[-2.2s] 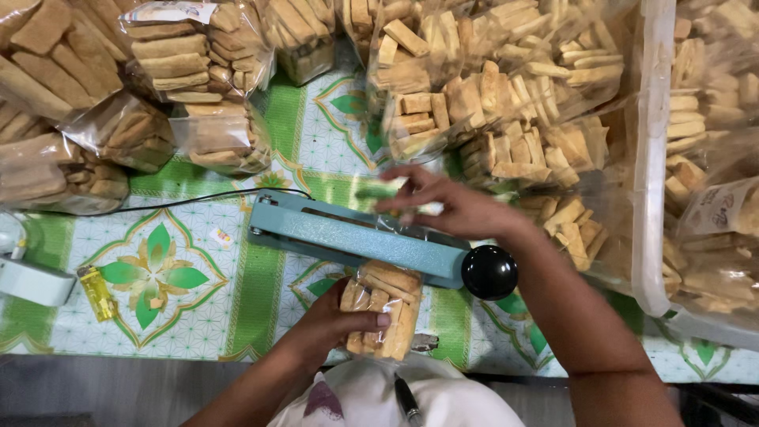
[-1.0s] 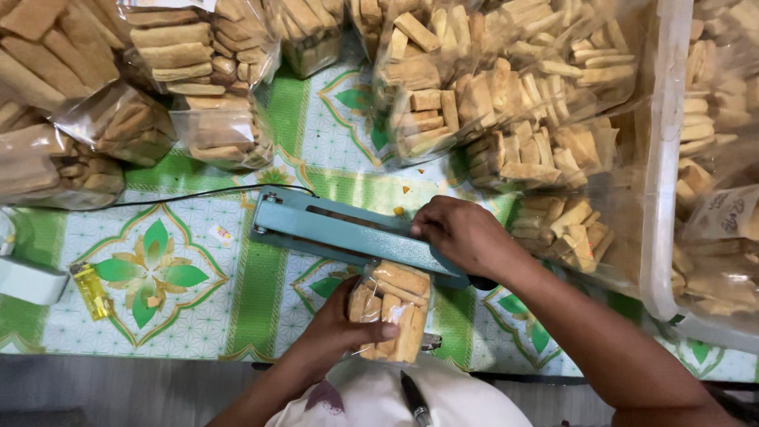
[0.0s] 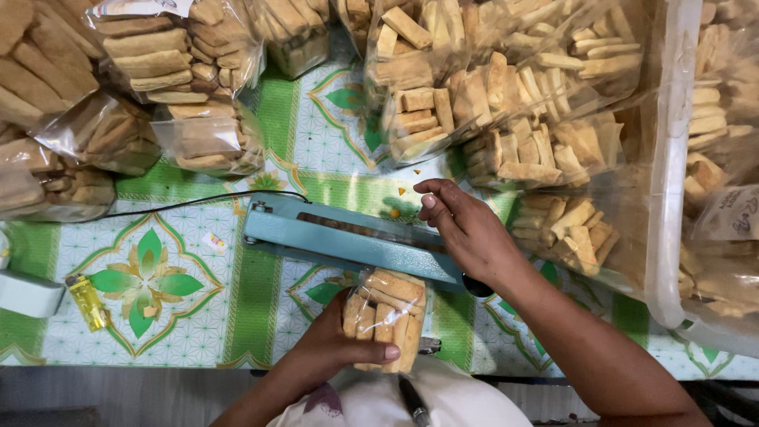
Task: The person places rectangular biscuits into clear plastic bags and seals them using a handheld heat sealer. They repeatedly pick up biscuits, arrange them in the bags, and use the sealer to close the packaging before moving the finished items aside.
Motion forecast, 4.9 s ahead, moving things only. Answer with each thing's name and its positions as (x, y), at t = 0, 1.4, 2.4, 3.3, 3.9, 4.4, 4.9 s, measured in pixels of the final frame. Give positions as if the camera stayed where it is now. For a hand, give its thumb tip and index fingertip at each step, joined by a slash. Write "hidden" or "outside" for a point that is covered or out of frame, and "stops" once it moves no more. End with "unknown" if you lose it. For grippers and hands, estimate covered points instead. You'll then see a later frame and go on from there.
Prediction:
clear bag of biscuits: (387, 319) (389, 316) (390, 314) (367, 338) (329, 69) (293, 108) (293, 108)
clear bag of biscuits: (294, 32) (294, 32) (294, 32) (294, 32) (294, 32) (314, 9) (335, 175)
left hand: (394, 352)/(397, 298) (398, 330)/(380, 279) (398, 330)/(385, 280) (369, 396)/(337, 301) (343, 119)/(286, 32) outside unknown
right hand: (426, 198)/(420, 189) (467, 226)/(428, 215) (450, 260)/(437, 238) (447, 357)/(438, 360) (467, 333)/(456, 330) (465, 326)/(453, 322) (456, 334)/(441, 329)

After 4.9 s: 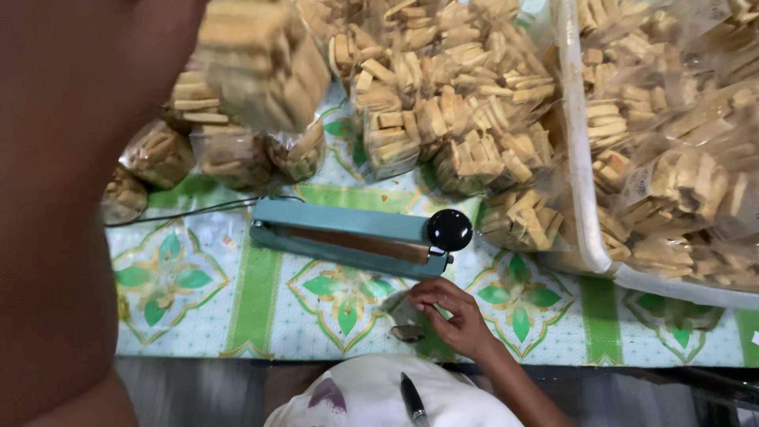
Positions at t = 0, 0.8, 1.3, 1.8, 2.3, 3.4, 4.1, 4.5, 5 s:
clear bag of biscuits: (314, 146) (334, 322) (324, 329) (331, 334) (325, 341) (320, 330) (306, 334) (311, 331) (311, 331)
right hand: (426, 307)/(411, 300) (375, 340)/(373, 269) (388, 306)/(358, 256) (364, 286)/(362, 282) (372, 342)/(365, 317) (363, 323)/(360, 312) (356, 323)/(349, 311) stops

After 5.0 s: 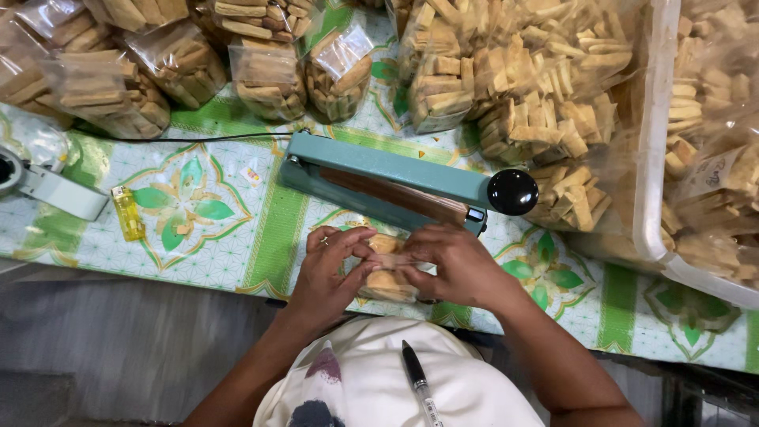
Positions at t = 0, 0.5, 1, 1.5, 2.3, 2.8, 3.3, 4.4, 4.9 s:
teal heat sealer with black knob: (393, 184) (393, 184) (393, 184) (393, 184) (397, 160) (387, 190) (393, 176) (393, 170) (400, 168)
clear bag of biscuits: (384, 268) (408, 275) (412, 239) (410, 246) (409, 251) (408, 248) (405, 256) (410, 246) (414, 245)
left hand: (375, 267)/(373, 232) (404, 325)/(392, 221) (421, 241)/(420, 229) (419, 243)/(408, 228) (418, 248)/(387, 230) (415, 247)/(396, 231) (386, 230)/(375, 233) (414, 245)/(403, 230) (423, 234)/(406, 223)
right hand: (404, 273)/(397, 262) (433, 273)/(426, 260) (430, 192)/(427, 191) (421, 199)/(422, 176) (476, 170)/(460, 157) (444, 189)/(440, 191) (449, 159)/(447, 160) (451, 147)/(446, 147) (450, 152)/(448, 152)

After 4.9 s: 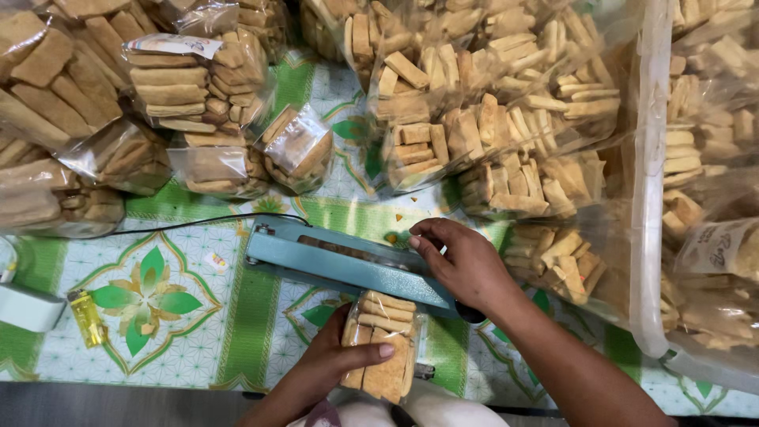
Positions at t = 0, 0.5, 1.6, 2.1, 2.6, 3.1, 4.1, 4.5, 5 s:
clear bag of biscuits: (382, 344) (379, 338) (378, 335) (379, 348) (345, 349) (155, 184) (145, 188) stops
clear bag of biscuits: (416, 154) (416, 154) (416, 154) (416, 154) (416, 154) (416, 154) (275, 241) (306, 368) (329, 319)
left hand: (388, 344)/(376, 306) (383, 340)/(374, 300) (382, 340)/(376, 302) (381, 399)/(359, 299) (321, 379)/(320, 370) (119, 192)/(102, 192) (252, 373)/(232, 377) (287, 357)/(280, 363) (320, 394)/(281, 300)
right hand: (416, 241)/(416, 232) (421, 264)/(412, 246) (436, 286)/(428, 269) (399, 322)/(389, 317) (369, 367)/(360, 354) (431, 354)/(427, 338) (426, 365)/(418, 354) (377, 376)/(370, 353) (344, 390)/(366, 306)

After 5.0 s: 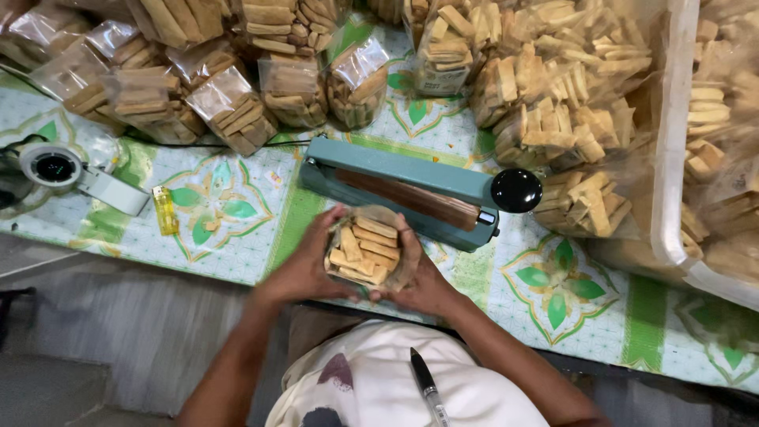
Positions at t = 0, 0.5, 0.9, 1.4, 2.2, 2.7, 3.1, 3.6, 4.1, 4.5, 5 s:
clear bag of biscuits: (365, 248) (385, 252) (386, 255) (388, 258) (388, 261) (390, 260) (388, 257) (391, 258) (390, 256) (387, 257) (396, 255)
left hand: (355, 298)/(332, 203) (394, 290)/(352, 218) (395, 288)/(352, 221) (398, 289)/(354, 222) (393, 289)/(361, 225) (393, 289)/(362, 222) (394, 291)/(362, 222) (396, 287)/(360, 222) (392, 289)/(361, 223) (393, 290)/(362, 223) (393, 299)/(362, 215)
right hand: (376, 301)/(405, 219) (414, 296)/(423, 210) (385, 288)/(381, 271) (405, 266)/(397, 252) (407, 259)/(392, 242) (401, 249)/(403, 241) (402, 246)/(401, 238) (404, 279)/(405, 268) (399, 281)/(404, 271) (411, 260)/(406, 249) (458, 247)/(433, 212)

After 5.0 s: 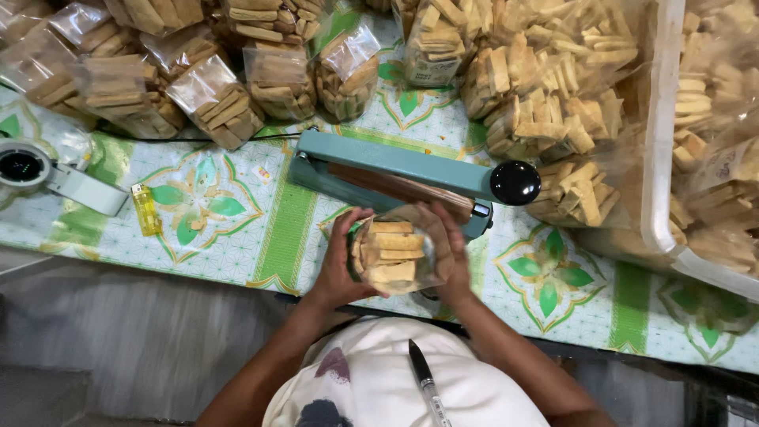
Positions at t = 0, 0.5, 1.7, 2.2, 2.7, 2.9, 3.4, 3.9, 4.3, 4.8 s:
left hand: (393, 297)/(361, 212) (406, 290)/(368, 213) (403, 300)/(373, 213) (414, 301)/(376, 216) (371, 282)/(378, 213) (369, 241)/(384, 229) (364, 246)/(365, 245) (391, 268)/(383, 248) (382, 279)/(375, 245) (380, 263)/(380, 258)
right hand: (459, 243)/(432, 208) (454, 247)/(438, 199) (424, 274)/(429, 265) (456, 243)/(413, 210) (437, 234)/(416, 209) (423, 232)/(414, 229) (426, 234)/(432, 229) (420, 265)/(421, 250) (422, 271)/(423, 253) (421, 261)/(418, 252)

